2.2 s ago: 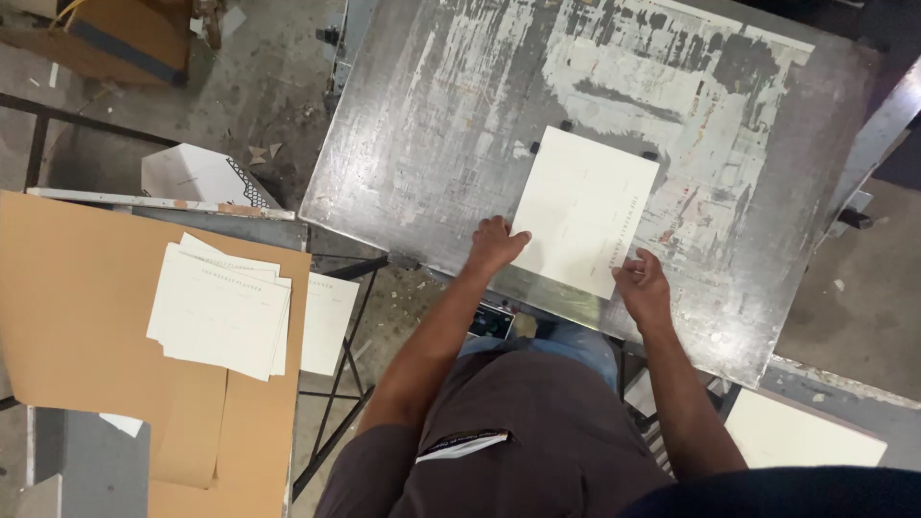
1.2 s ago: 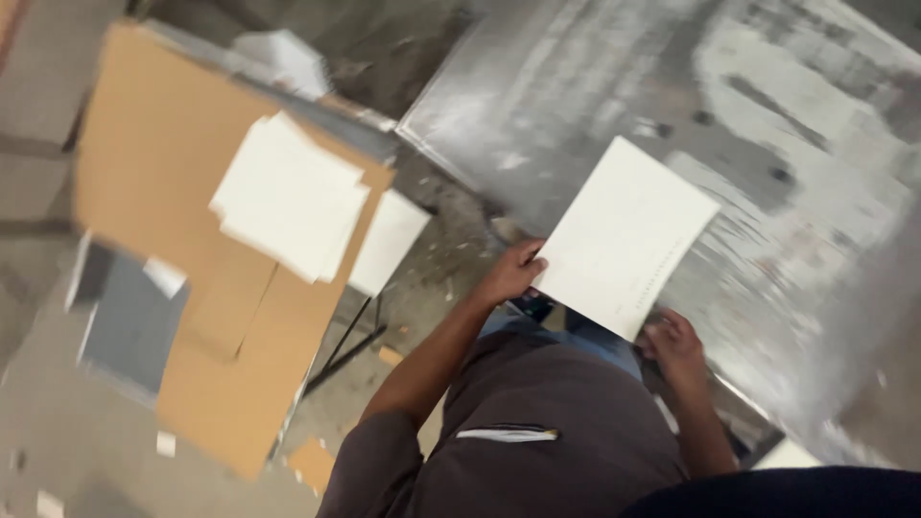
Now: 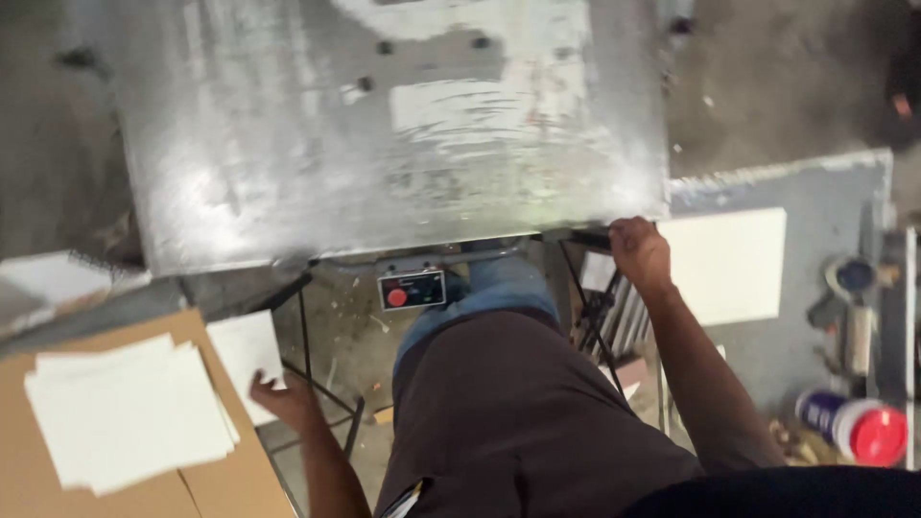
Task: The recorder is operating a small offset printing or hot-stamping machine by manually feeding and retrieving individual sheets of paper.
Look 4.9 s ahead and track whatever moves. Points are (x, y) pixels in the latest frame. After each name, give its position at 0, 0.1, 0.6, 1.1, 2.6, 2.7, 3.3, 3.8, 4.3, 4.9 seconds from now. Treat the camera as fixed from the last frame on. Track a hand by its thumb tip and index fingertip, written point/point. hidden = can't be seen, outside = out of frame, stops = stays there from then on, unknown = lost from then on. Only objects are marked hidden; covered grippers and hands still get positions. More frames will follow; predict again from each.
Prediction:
cream printed planner sheet: (715, 266) (715, 266) (710, 225) (711, 234) (757, 207) (717, 148) (421, 190) (434, 168) (426, 175) (423, 179)
left hand: (286, 376)/(259, 371) (328, 364)/(314, 349) (364, 344)/(359, 329) (362, 356)/(355, 343) (392, 312)/(395, 319) (405, 296)/(413, 295) (396, 245)/(406, 247) (386, 223)/(396, 223) (388, 256)/(367, 209) (386, 262)/(363, 214)
right hand: (614, 234)/(614, 229) (638, 218)/(641, 214) (633, 223)/(659, 184) (651, 228)/(663, 194) (753, 226)/(755, 223) (684, 201)/(688, 208) (421, 262)/(426, 238) (489, 197)/(503, 176) (486, 192)/(495, 172) (480, 187)/(487, 165)

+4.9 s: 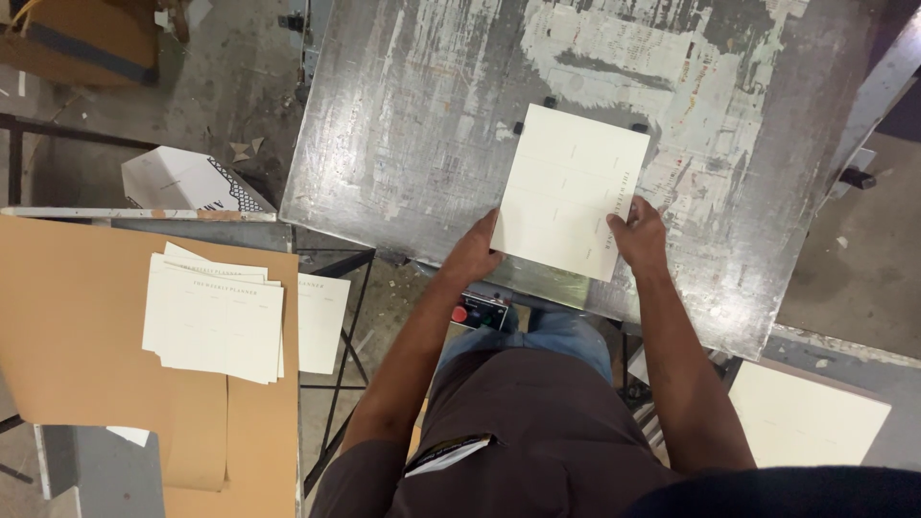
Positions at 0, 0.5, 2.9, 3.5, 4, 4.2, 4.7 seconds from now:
cream printed planner sheet: (570, 191) (573, 192) hidden hidden hidden hidden (663, 160)
left hand: (501, 253)/(497, 204) (501, 254)/(495, 207) (472, 329)/(468, 321) (460, 320)/(458, 309) (514, 306)/(517, 296) (540, 286)/(548, 266) (588, 208)/(573, 180)
right hand: (611, 217)/(624, 199) (613, 203)/(626, 192) (696, 257)/(705, 236) (664, 358)/(669, 347) (675, 310)/(680, 290) (697, 267)/(708, 253) (693, 234)/(721, 210)

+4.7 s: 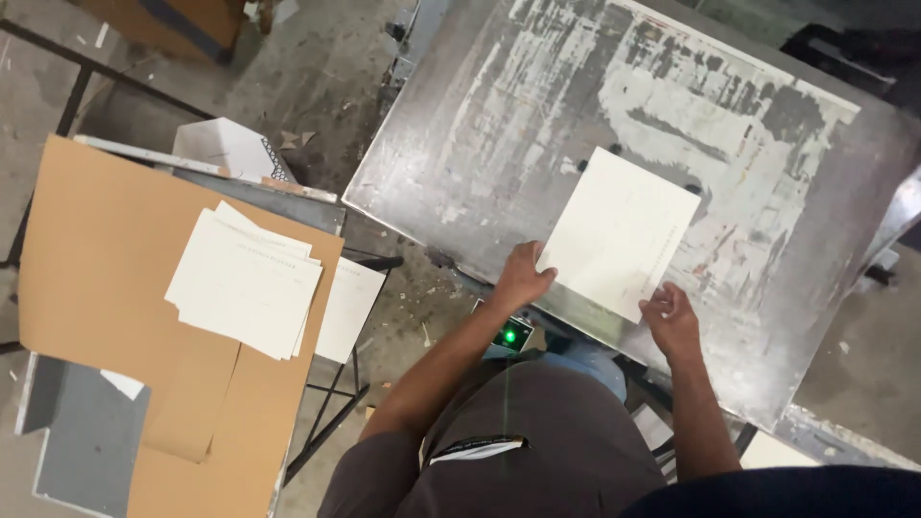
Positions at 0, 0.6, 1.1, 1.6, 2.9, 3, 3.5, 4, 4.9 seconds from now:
cream printed planner sheet: (619, 235) (590, 266) (589, 255) (589, 207) (615, 205) (600, 203) (340, 186) (230, 271) (242, 309)
cream printed planner sheet: (784, 455) (784, 455) (784, 455) (784, 455) (784, 455) (784, 455) hidden hidden (879, 283)
left hand: (555, 270)/(543, 245) (587, 292)/(571, 291) (608, 292)/(581, 278) (562, 229)/(539, 226) (541, 236)/(545, 234) (531, 242)/(537, 235) (349, 269)/(346, 263) (281, 341)/(271, 349) (416, 334)/(414, 321)
right hand: (645, 301)/(669, 282) (638, 294)/(637, 293) (543, 286)/(540, 282) (643, 260)/(640, 255) (650, 279)/(641, 278) (653, 281)/(645, 282) (657, 296)/(659, 296) (637, 292)/(636, 286) (712, 331)/(750, 310)

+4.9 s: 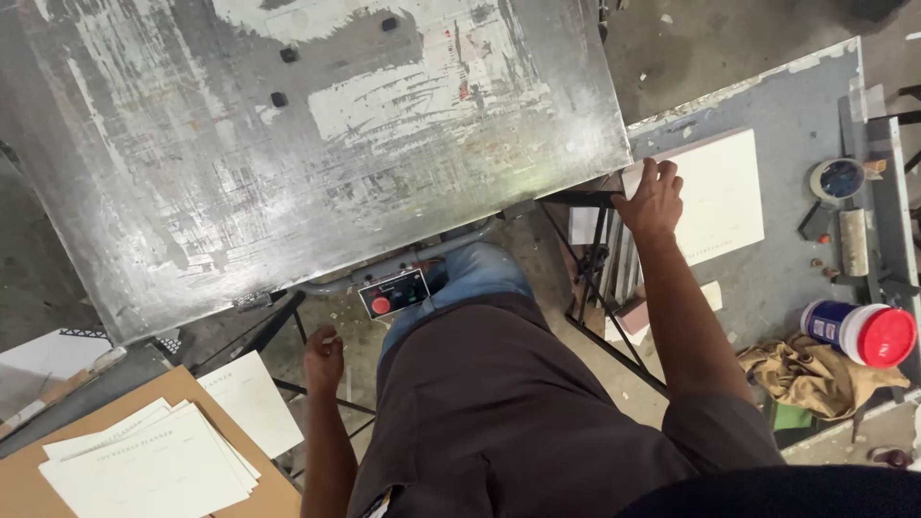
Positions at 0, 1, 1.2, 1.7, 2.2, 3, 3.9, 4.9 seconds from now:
cream printed planner sheet: (698, 199) (692, 201) (695, 202) (700, 203) (701, 206) (708, 216) (701, 237) (350, 212)
left hand: (337, 340)/(330, 327) (335, 349)/(333, 339) (336, 348)/(333, 339) (337, 344)/(333, 335) (337, 341)/(334, 331) (337, 335)/(335, 325) (342, 310)/(345, 315) (366, 211)/(375, 207)
right hand: (616, 202)/(648, 162) (629, 203)/(640, 164) (630, 205)/(642, 165) (632, 205)/(647, 166) (626, 203)/(651, 156) (649, 202)/(655, 166) (714, 226)/(730, 199) (454, 206)/(482, 174)

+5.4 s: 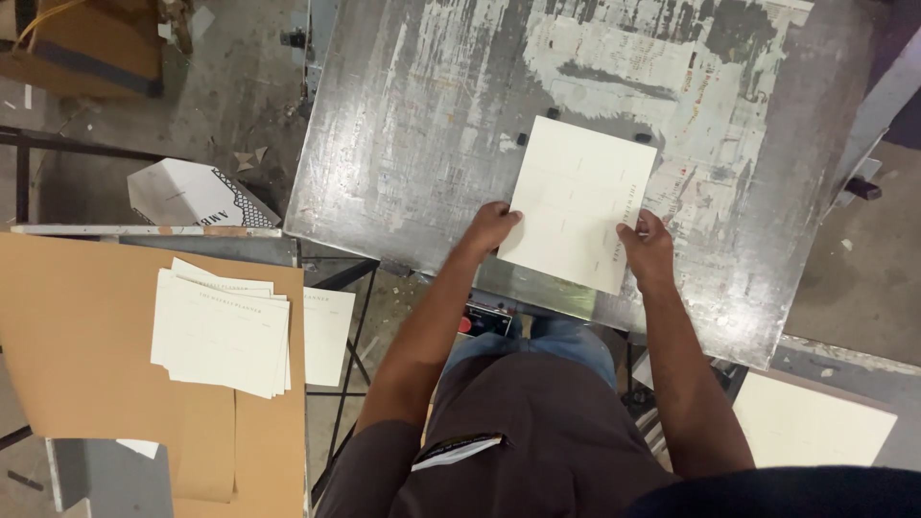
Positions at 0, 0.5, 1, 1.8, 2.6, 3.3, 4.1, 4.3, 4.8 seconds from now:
cream printed planner sheet: (577, 204) (569, 201) (566, 203) (578, 191) (588, 160) hidden hidden hidden (561, 70)
cream printed planner sheet: (813, 429) (813, 429) (813, 429) (813, 429) (813, 429) (813, 429) (803, 373) (812, 375) (818, 374)
left hand: (519, 215)/(516, 215) (503, 267)/(493, 216) (501, 268)/(491, 218) (497, 282)/(495, 255) (483, 323)/(482, 309) (440, 329)/(440, 317) (430, 329)/(425, 318) (425, 333)/(420, 321) (427, 323)/(423, 311)
right hand: (619, 228)/(635, 211) (609, 219)/(620, 205) (609, 216)/(616, 203) (606, 208)/(643, 194) (598, 178)/(622, 140) (670, 206)/(692, 190) (723, 341)/(749, 312) (736, 347)/(755, 315) (738, 349)/(755, 316)

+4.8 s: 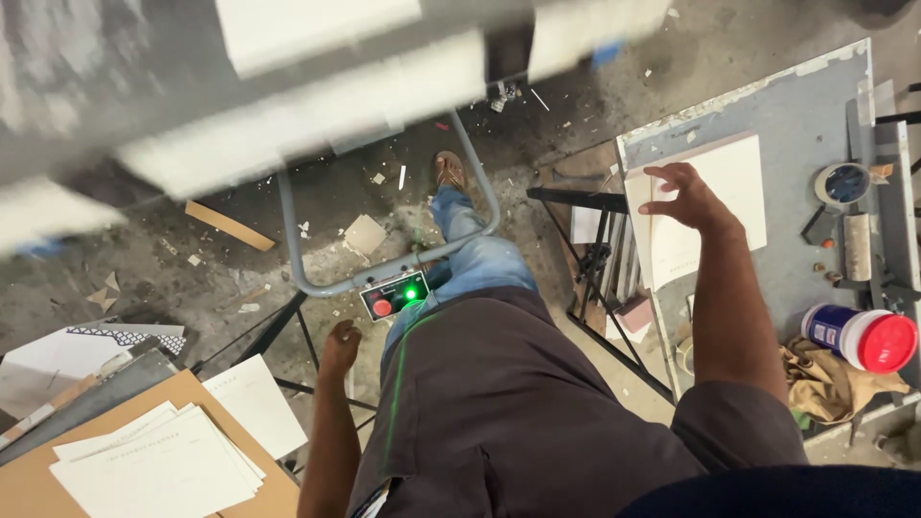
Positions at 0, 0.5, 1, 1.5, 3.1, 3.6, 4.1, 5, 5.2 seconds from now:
cream printed planner sheet: (317, 17) (317, 17) (383, 118) (385, 120) (114, 462) (145, 449) stops
cream printed planner sheet: (699, 209) (699, 209) (710, 219) (727, 224) hidden (437, 126) (383, 158) (370, 151) (374, 152)
left hand: (357, 329)/(352, 319) (372, 312)/(371, 310) (345, 198)/(336, 196) (427, 227)/(389, 178) (195, 461)/(168, 465) (345, 270)/(352, 254) (400, 185)/(408, 182) (382, 237)/(351, 196) (381, 237)/(354, 200)
right hand: (640, 212)/(645, 171) (637, 212)/(643, 169) (665, 202)/(679, 182) (669, 201)/(683, 187) unknown

